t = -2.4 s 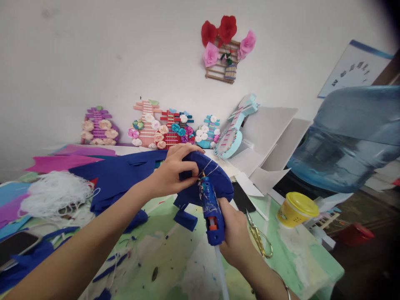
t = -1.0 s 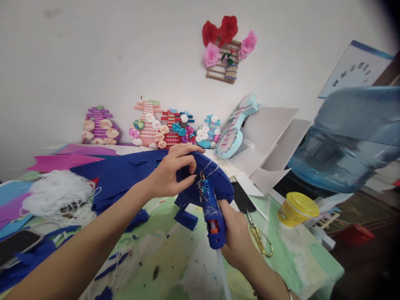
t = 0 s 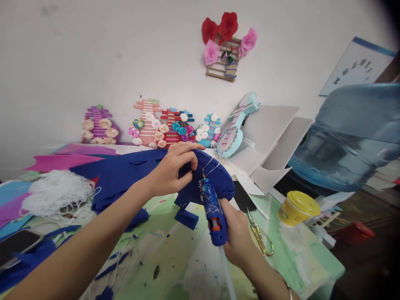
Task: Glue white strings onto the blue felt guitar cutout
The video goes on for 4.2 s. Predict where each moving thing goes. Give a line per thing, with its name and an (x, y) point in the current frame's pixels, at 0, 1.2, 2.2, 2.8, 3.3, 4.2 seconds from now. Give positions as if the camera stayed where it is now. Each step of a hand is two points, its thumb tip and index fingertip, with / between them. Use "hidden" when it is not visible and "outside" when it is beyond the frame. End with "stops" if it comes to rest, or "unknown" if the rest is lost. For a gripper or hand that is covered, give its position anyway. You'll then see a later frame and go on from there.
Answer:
blue hot glue gun: (214, 210) (215, 208) (209, 211) (205, 225) (215, 209) (214, 216)
right hand: (212, 220)/(212, 220) (214, 218)/(214, 216) (210, 221)/(210, 222) (206, 235)/(210, 236) (216, 216)/(216, 216) (214, 222)/(214, 220)

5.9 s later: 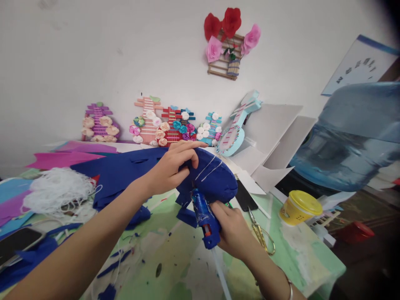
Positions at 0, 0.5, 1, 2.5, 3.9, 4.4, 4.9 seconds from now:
blue felt guitar cutout: (206, 177) (206, 177) (202, 182) (193, 207) (190, 205) stops
blue hot glue gun: (205, 217) (205, 217) (230, 252) (280, 231) stops
left hand: (185, 167)/(195, 170) (185, 167)/(195, 170) (188, 170)/(189, 161) (173, 231)/(189, 227) unknown
right hand: (208, 221)/(210, 221) (208, 219)/(210, 219) (231, 260)/(231, 249) (218, 205)/(220, 202) (215, 208)/(216, 201) stops

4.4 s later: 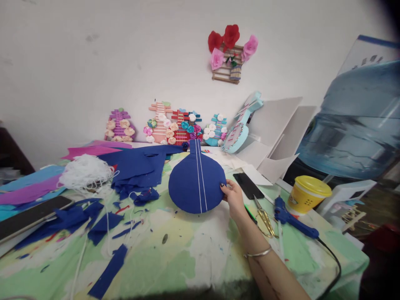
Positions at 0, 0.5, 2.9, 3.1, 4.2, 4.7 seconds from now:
blue felt guitar cutout: (197, 182) (195, 178) (188, 198) stops
length of white string: hidden hidden hidden hidden (131, 142) (170, 160)
right hand: (219, 184)/(220, 181) (218, 184)/(220, 182) (224, 138)/(226, 139) (222, 144)/(223, 144) (234, 150)/(238, 148) (203, 137)/(195, 138)

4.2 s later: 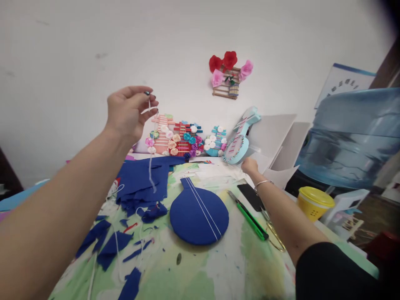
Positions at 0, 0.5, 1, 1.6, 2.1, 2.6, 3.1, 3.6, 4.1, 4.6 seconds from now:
blue felt guitar cutout: (198, 214) (198, 214) (198, 214) (198, 214) (198, 214) (202, 203) (213, 203) (210, 205) (205, 203) (210, 203)
length of white string: (151, 158) (189, 176) (201, 190) (200, 209) (199, 213) (196, 202) (206, 197) stops
left hand: (156, 96)/(151, 91) (201, 127)/(204, 123) (187, 168)/(189, 167) (186, 172)/(183, 174) (188, 174)/(185, 177) (191, 152)/(185, 154) (212, 137)/(205, 138) (210, 137)/(202, 139) (207, 134)/(201, 137) (207, 145)/(200, 140)
right hand: (239, 162)/(242, 160) (212, 151)/(203, 151) (208, 208)/(205, 220) (215, 240)/(210, 247) (212, 245)/(207, 255) (220, 241)/(212, 249) (206, 167)/(215, 152) (200, 169)/(206, 157) (200, 168)/(206, 158) (203, 168)/(209, 159)

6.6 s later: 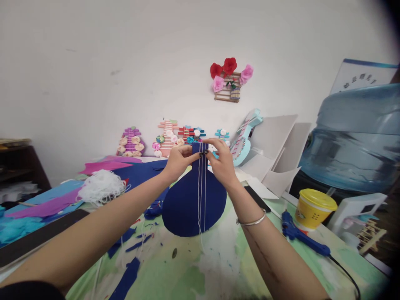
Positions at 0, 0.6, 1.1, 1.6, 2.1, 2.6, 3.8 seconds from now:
blue felt guitar cutout: (194, 197) (197, 197) (198, 197) (196, 189) (199, 180) (192, 192) (199, 202)
blue hot glue gun: (301, 235) (301, 235) (301, 235) (301, 235) (294, 231) (296, 226) (238, 223)
length of white string: (199, 196) (200, 196) (199, 195) (198, 193) (192, 209) (195, 211) (214, 217)
left hand: (205, 155)/(203, 152) (207, 158)/(204, 152) (206, 160)/(205, 153) (200, 157)/(199, 150) (195, 182)/(200, 177) (195, 196)/(203, 192) (207, 216)/(215, 212)
right hand: (208, 153)/(202, 143) (210, 147)/(202, 144) (216, 148)/(207, 143) (275, 201)/(270, 193) (312, 251)/(300, 231) (299, 234)/(296, 230) (224, 221)/(229, 222)

